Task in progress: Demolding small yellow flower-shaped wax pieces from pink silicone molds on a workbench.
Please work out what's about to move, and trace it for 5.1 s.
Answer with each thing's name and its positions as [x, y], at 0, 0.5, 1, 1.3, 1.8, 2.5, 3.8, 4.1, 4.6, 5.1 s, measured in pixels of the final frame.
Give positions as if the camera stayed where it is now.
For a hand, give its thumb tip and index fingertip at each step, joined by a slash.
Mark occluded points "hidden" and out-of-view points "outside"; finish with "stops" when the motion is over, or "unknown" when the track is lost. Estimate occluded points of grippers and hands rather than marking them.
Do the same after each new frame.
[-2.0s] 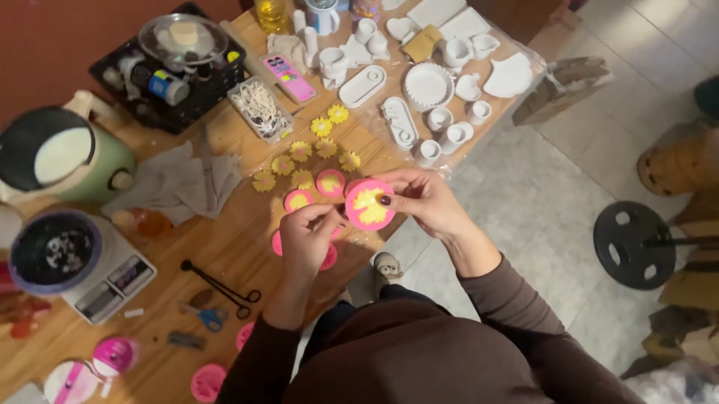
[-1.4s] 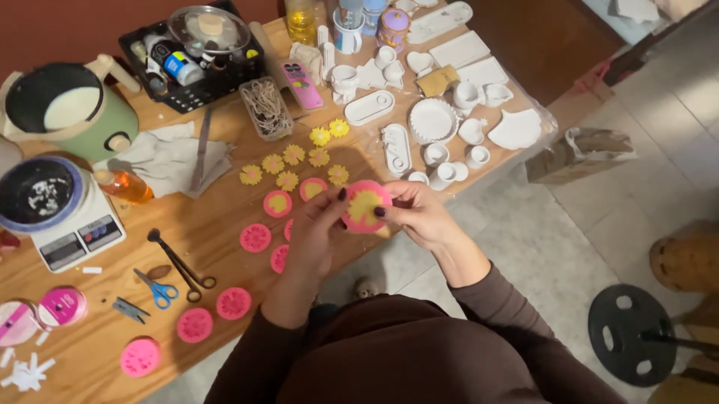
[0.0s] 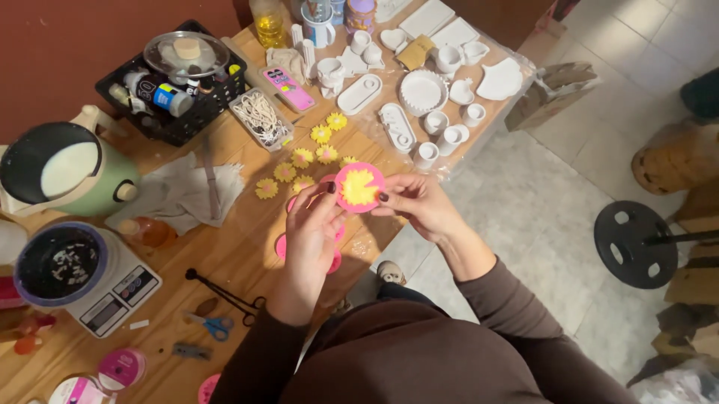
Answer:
pink silicone mold: [359, 187] [360, 206] [354, 183] [353, 182] [353, 183] [351, 176] [363, 227] [348, 231] stops
yellow wax flower: [358, 187] [358, 207] [356, 183] [363, 183] [363, 183] [415, 150] [330, 163] stops
pink silicone mold: [338, 231] [338, 231] [338, 231] [338, 231] [338, 231] [338, 231] [347, 194] [343, 198] [331, 203] [334, 193]
yellow wax flower: hidden hidden hidden hidden hidden [367, 186] [350, 201] [347, 204] [342, 209] [343, 193]
left hand: [328, 192]/[327, 183] [334, 200]/[342, 182] [341, 198]/[326, 188] [343, 198]/[329, 191] [344, 196]/[329, 194] [333, 192]/[318, 190] [357, 233]/[358, 226] [352, 244]/[347, 246] [312, 219]/[309, 205] [319, 202]/[318, 183]
right hand: [385, 197]/[374, 189] [389, 196]/[372, 192] [366, 205]/[372, 177] [357, 209]/[367, 170] [360, 205]/[369, 174] [428, 166]/[400, 151] [363, 194]/[360, 184] [352, 218]/[354, 191] [364, 220]/[355, 168] [356, 199]/[345, 180]

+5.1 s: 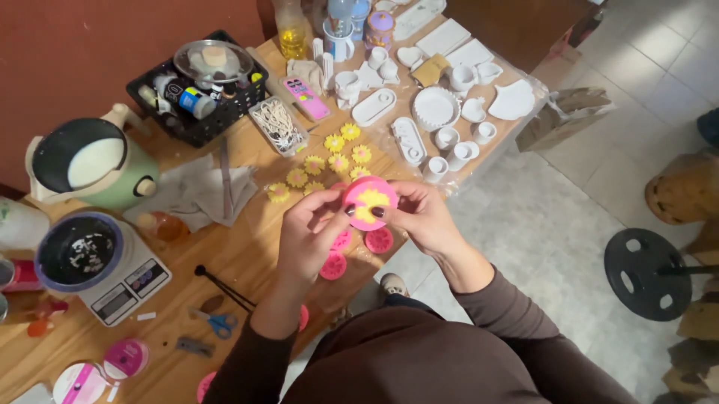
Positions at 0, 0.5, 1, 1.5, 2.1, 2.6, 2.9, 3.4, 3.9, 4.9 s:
pink silicone mold: [370, 203] [380, 226] [384, 235] [383, 239] [386, 239] [360, 232] [321, 225] [228, 291] [191, 364] [128, 362]
yellow wax flower: [370, 204] [380, 229] [380, 243] [380, 247] [385, 243] [357, 239] [318, 230] [220, 299] [177, 373] [99, 376]
left hand: [347, 211]/[346, 193] [344, 225]/[351, 212] [350, 243]/[347, 232] [347, 246]/[344, 236] [342, 237]/[333, 228] [261, 257]/[253, 260] [185, 357]/[177, 358] outside outside outside
right hand: [381, 210]/[371, 192] [392, 222]/[377, 212] [393, 243]/[387, 231] [394, 242]/[387, 236] [399, 235]/[392, 232] [375, 229]/[362, 223] [324, 216]/[304, 216] [226, 288]/[211, 288] [183, 364]/[177, 359] [113, 367]/[107, 357]

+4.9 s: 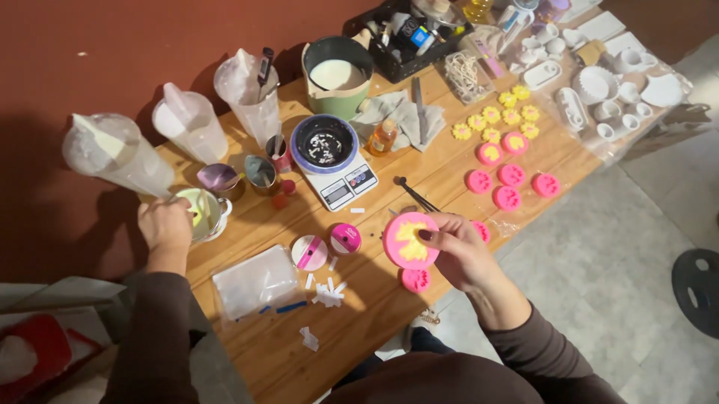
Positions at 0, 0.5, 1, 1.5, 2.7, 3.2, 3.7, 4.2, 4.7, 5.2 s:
pink silicone mold: [411, 240] [424, 235] [499, 277] [661, 274] [620, 159] [636, 167] [634, 151] [631, 167] [611, 144] [611, 157]
yellow wax flower: [411, 240] [424, 237] [499, 278] [659, 275] [620, 160] [636, 169] [636, 153] [630, 170] [611, 146] [610, 160]
left hand: [194, 213]/[190, 207] [185, 204]/[178, 205] [349, 255]/[338, 246] [503, 211]/[498, 208] [613, 169]/[600, 160] [608, 178]/[609, 166] [625, 161]/[619, 140] [611, 154]/[606, 138] [587, 147]/[574, 135] [595, 148]/[587, 131]
right hand: [425, 235]/[407, 230] [437, 246]/[429, 221] [513, 286]/[499, 264] [675, 284]/[661, 268] [626, 163]/[614, 151] [660, 165]/[632, 155] [640, 153]/[623, 142] [643, 172]/[624, 157] [618, 149]/[612, 136] [618, 162]/[607, 147]

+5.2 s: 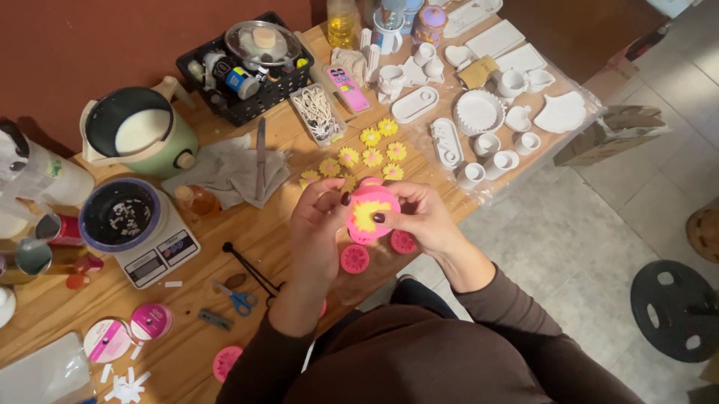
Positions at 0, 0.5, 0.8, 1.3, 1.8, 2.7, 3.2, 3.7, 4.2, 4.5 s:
pink silicone mold: [372, 211] [374, 206] [381, 193] [387, 198] [387, 213] [372, 221] [370, 189] [376, 216] [374, 208] [375, 220]
yellow wax flower: [371, 214] [372, 209] [378, 196] [385, 200] [386, 215] [372, 223] [370, 190] [379, 216] [375, 210] [375, 218]
left hand: [347, 203]/[340, 184] [344, 203]/[345, 187] [348, 197]/[343, 177] [367, 196]/[350, 171] [357, 199]/[356, 178] [348, 192]/[347, 183] [333, 190]/[327, 182] [345, 200]/[350, 188] [347, 205]/[333, 170] [357, 203]/[353, 184]
right hand: [381, 216]/[374, 197] [384, 214]/[369, 196] [389, 198]/[386, 183] [387, 204]/[383, 184] [397, 216]/[386, 195] [387, 231]/[380, 207] [384, 204]/[379, 173] [397, 222]/[373, 197] [406, 192]/[389, 189] [379, 190]/[379, 188]

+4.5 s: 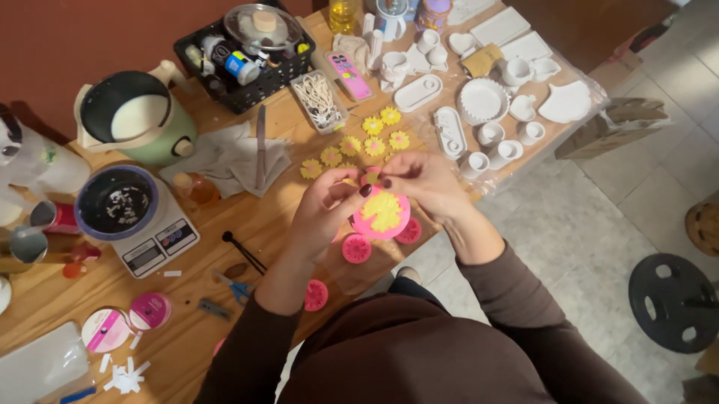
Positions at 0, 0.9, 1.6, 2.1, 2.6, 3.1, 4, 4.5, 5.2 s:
pink silicone mold: [382, 213] [389, 199] [405, 192] [418, 207] [413, 188] [400, 202] [394, 206] stops
yellow wax flower: [382, 211] [404, 195] [421, 187] [432, 203] [426, 181] [423, 165] stops
left hand: [364, 196]/[360, 176] [374, 199]/[366, 185] [392, 190]/[389, 177] [408, 211]/[403, 203] [408, 195]/[394, 194] [390, 198]/[386, 193] [377, 219]/[379, 214] [344, 224]/[337, 225] [359, 178]/[360, 175]
right hand: [386, 183]/[386, 180] [390, 215]/[403, 177] [409, 208]/[422, 174] [429, 213]/[433, 190] [423, 191]/[427, 172] [430, 165]/[426, 166] [391, 183]/[387, 162] [363, 194]/[364, 165] [381, 175]/[381, 164]

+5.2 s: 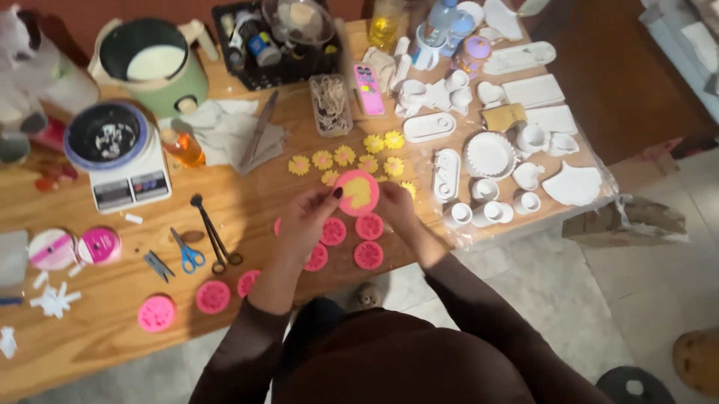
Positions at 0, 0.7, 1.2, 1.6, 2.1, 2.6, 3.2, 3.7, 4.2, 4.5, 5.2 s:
pink silicone mold: [356, 192] [393, 239] [390, 259] [409, 250] [418, 236] [416, 239] [420, 221] [410, 235] [409, 216] [413, 229] [411, 241]
yellow wax flower: [357, 192] [392, 240] [391, 262] [412, 251] [417, 237] [414, 240] [420, 222] [408, 235] [408, 215] [412, 230] [409, 241]
left hand: [335, 195]/[339, 192] [370, 248]/[369, 237] [358, 270]/[363, 257] [379, 257]/[389, 250] [400, 240]/[406, 204] [397, 220]/[399, 194] [397, 220]/[390, 188] [390, 212]/[389, 196] [384, 206]/[383, 188] [391, 214]/[383, 186] [393, 209]/[396, 207]
right hand: [364, 199]/[369, 188] [417, 244]/[400, 233] [400, 268]/[396, 247] [429, 256]/[410, 238] [424, 245]/[420, 226] [427, 245]/[424, 226] [422, 229]/[423, 209] [408, 246]/[410, 229] [410, 230]/[407, 215] [407, 238]/[411, 211] [409, 261]/[416, 228]

